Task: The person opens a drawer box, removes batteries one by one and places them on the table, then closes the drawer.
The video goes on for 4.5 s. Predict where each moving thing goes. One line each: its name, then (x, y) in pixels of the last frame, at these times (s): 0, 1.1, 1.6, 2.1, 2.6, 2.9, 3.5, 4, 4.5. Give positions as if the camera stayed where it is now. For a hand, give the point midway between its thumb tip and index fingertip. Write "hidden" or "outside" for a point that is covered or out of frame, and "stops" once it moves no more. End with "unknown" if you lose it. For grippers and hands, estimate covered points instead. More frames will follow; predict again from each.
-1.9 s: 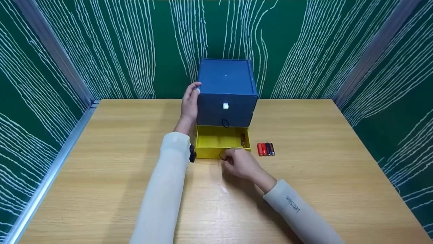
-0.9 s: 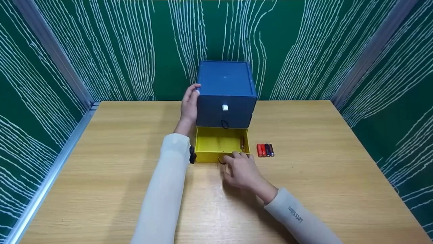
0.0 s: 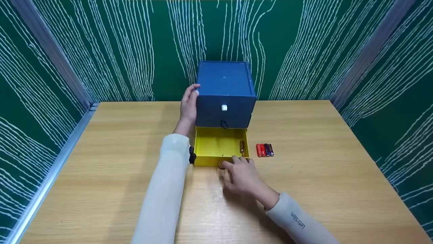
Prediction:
right hand: (230, 171) (238, 163) (243, 152) (244, 145) (244, 145) (246, 144) (249, 147) stops

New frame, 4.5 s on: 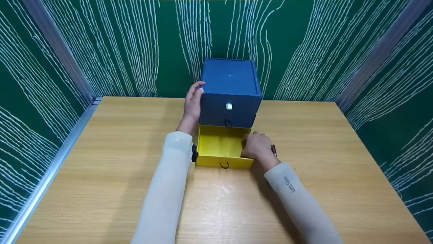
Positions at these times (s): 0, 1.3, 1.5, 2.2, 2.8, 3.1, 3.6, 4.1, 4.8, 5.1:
dark red and silver battery: hidden (242, 146) (241, 145) (242, 145) (242, 144) (242, 143) (241, 143) (242, 143) (246, 139) (249, 139)
right hand: (252, 147) (251, 144) (250, 145) (252, 146) (252, 144) (251, 144) (248, 142) (248, 142) (253, 139) (256, 139)

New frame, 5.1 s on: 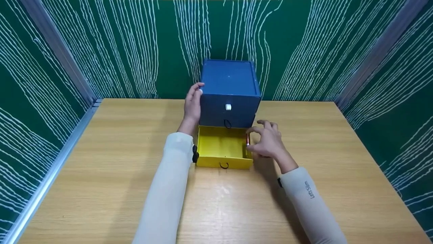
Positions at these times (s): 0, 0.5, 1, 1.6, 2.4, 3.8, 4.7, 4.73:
dark red and silver battery: (248, 140) (251, 140) (253, 141) (256, 143) (257, 148) (257, 149) hidden hidden
right hand: (255, 139) (258, 139) (260, 141) (262, 143) (264, 149) (265, 148) (257, 146) (256, 146)

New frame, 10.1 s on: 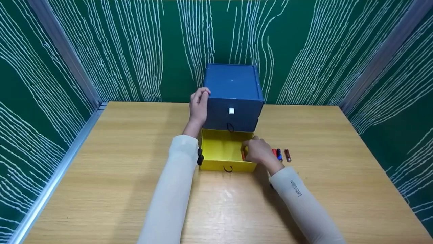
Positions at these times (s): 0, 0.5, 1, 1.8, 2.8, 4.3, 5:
orange battery: (244, 155) (243, 154) (243, 154) (244, 154) (252, 149) (261, 155) (261, 155)
red battery: (274, 152) (277, 155) (282, 155) (280, 155) (287, 156) (326, 163) (326, 163)
blue and black battery: (279, 155) (364, 163) stops
right hand: (252, 154) (250, 154) (250, 152) (252, 152) (259, 148) (269, 155) (269, 154)

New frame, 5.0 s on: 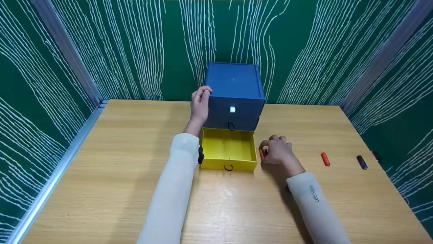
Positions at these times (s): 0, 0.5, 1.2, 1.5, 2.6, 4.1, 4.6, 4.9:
right hand: (269, 153) (268, 145) (253, 154) (244, 164) (236, 171) (237, 163) (236, 160) unknown

